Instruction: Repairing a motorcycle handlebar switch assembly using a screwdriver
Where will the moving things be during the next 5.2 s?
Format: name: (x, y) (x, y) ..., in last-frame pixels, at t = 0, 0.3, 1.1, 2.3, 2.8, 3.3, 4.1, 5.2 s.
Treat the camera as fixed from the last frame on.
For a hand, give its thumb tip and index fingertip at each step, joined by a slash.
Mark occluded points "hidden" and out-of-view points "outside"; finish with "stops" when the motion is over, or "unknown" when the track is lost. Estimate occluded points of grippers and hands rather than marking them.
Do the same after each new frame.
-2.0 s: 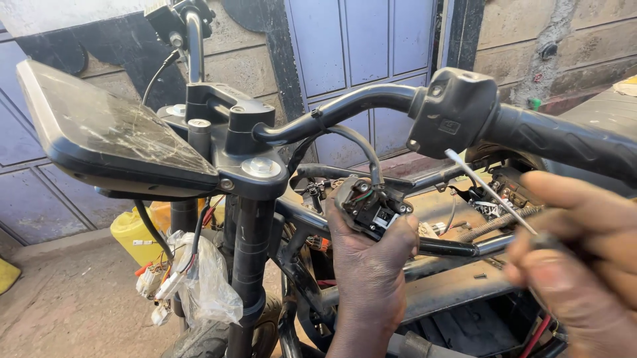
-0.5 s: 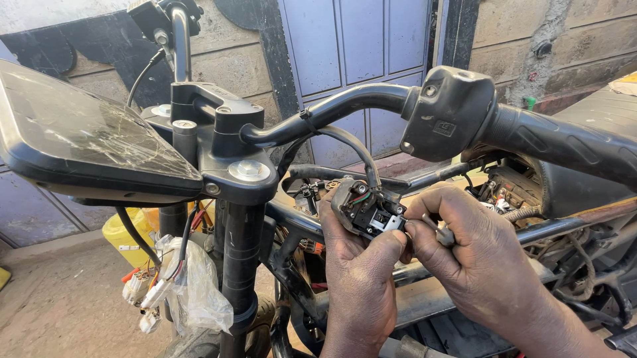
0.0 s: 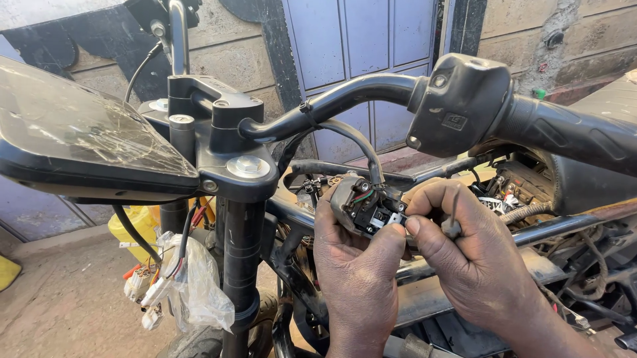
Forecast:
black-handled screwdriver: (452, 223) (451, 231) (441, 226) (434, 229) (447, 242) (452, 233) (442, 225) (448, 220)
left hand: (397, 227)/(368, 195) (394, 222)/(365, 190) (375, 210)/(361, 190) (384, 223)/(370, 205) (386, 222)/(372, 203) (383, 219)/(367, 203) (388, 224)/(371, 206) (393, 233)/(365, 198)
right hand: (415, 222)/(412, 217) (414, 223)/(408, 219) (408, 222)/(408, 216) (403, 243)/(406, 221) (414, 238)/(414, 231) (409, 235)/(410, 235) (410, 234)/(410, 232) (414, 221)/(413, 220)

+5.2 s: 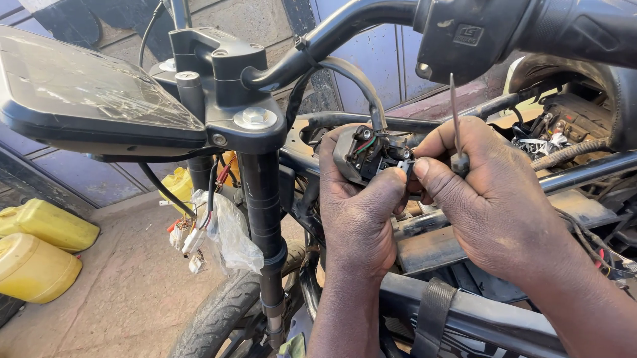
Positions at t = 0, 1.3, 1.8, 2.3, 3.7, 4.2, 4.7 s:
black handlebar switch assembly: (371, 157) (371, 154) (376, 153) (386, 158) (392, 158) (389, 157) (388, 152)
black-handled screwdriver: (460, 158) (433, 184) (475, 169) (498, 191) (503, 238) (500, 219) (520, 203)
left hand: (398, 176)/(368, 140) (397, 180)/(369, 140) (408, 175)/(378, 137) (410, 178)/(404, 128) (427, 173)/(372, 132) (417, 169)/(377, 134) (413, 163)/(368, 133)
right hand: (422, 162)/(422, 162) (412, 172)/(428, 178) (425, 167)/(427, 168) (471, 206)/(476, 215) (503, 243)/(514, 244) (498, 224)/(489, 225) (541, 225)/(509, 174)

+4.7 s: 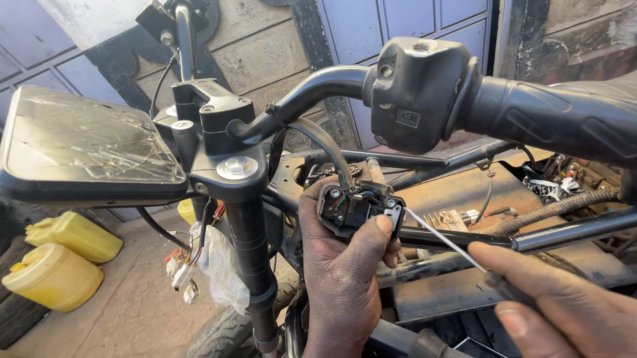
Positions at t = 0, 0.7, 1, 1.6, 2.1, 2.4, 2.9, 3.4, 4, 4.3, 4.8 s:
black-handled screwdriver: (490, 275) (467, 286) (444, 291) (431, 295) (403, 305) (408, 306) (398, 326) (447, 311) (580, 277) hidden hidden
left hand: (382, 223)/(342, 189) (380, 219)/(340, 189) (381, 217)/(337, 187) (388, 223)/(338, 187) (388, 224)/(359, 192) (385, 224)/(353, 196) (389, 228)/(354, 192) (395, 229)/(349, 181) (386, 226)/(347, 183) (386, 226)/(346, 192) (387, 229)/(343, 185)
right hand: (510, 302)/(479, 243) (476, 307)/(455, 246) (452, 308)/(441, 252) (425, 320)/(429, 259) (373, 355)/(411, 267) (386, 355)/(414, 272) outside/(387, 295) (460, 339)/(447, 284) (576, 289)/(558, 275) (515, 292)/(496, 283) (492, 297)/(492, 296)

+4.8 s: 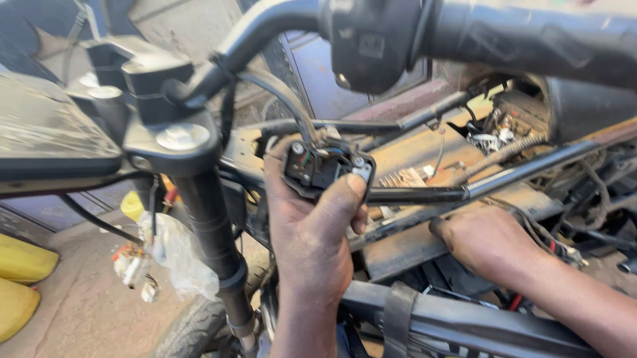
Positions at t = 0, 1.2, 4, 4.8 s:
left hand: (354, 181)/(305, 143) (340, 177)/(300, 145) unknown
right hand: (451, 243)/(451, 243) (361, 175)/(365, 168) outside outside

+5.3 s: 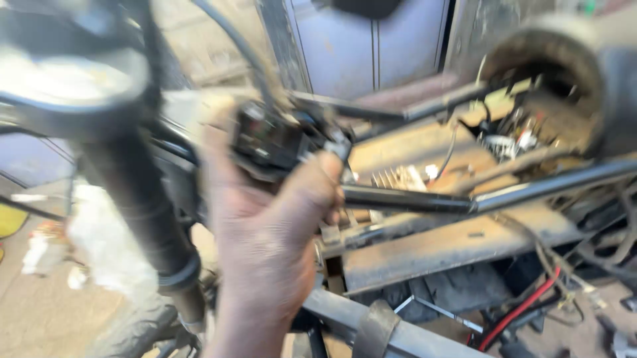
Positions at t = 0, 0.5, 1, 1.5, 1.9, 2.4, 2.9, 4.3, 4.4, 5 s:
black handlebar switch assembly: (290, 139) (269, 118) (270, 152) (275, 144) (273, 147) (257, 146) (257, 149) (226, 151) stops
black-handled screwdriver: hidden hidden (503, 214) (505, 137) (475, 126) (446, 167) (446, 170) (416, 191) (409, 195) (403, 186)
left hand: (332, 163)/(256, 101) (318, 146)/(248, 80) (321, 184)/(242, 109) (311, 171)/(254, 102) (312, 175)/(252, 105) (343, 184)/(210, 87) (329, 196)/(207, 93) (281, 191)/(187, 97) (287, 218)/(180, 92) (292, 245)/(177, 94)
right hand: (510, 311)/(505, 311) (559, 266)/(542, 257) (383, 186)/(387, 166) (373, 162)/(377, 144) (359, 169)/(375, 147) (368, 149)/(362, 128) (365, 134)/(351, 112) (342, 168)/(341, 154) (342, 166)/(342, 154) (337, 148)/(324, 135)

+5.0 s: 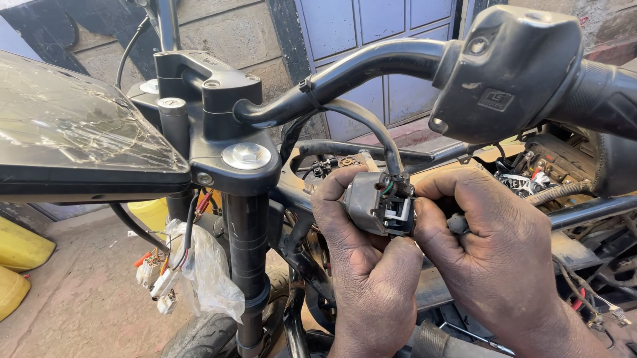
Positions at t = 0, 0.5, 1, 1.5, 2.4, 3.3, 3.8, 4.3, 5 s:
black handlebar switch assembly: (379, 203) (378, 203) (383, 203) (388, 205) (387, 206) (380, 207) (396, 205) (408, 205) (397, 201)
black-handled screwdriver: (457, 223) (454, 226) (473, 220) (480, 247) (496, 219) (481, 244) (517, 286) (564, 273) (558, 264)
small metal screw: hidden hidden hidden (432, 206) (430, 208) (424, 223) (451, 253) (485, 248) hidden
left hand: (404, 249)/(364, 178) (403, 250)/(363, 178) (411, 246)/(364, 176) (421, 258)/(369, 175) (427, 243)/(369, 176) (415, 219)/(373, 185) (421, 221)/(424, 211) (477, 256)/(471, 217) (406, 232)/(393, 224)
right hand: (422, 203)/(413, 197) (420, 207)/(416, 202) (430, 205)/(424, 202) (443, 219)/(443, 198) (440, 220)/(447, 210) (433, 234)/(435, 224) (457, 263)/(461, 257) (495, 255)/(496, 252) (531, 270)/(504, 257)

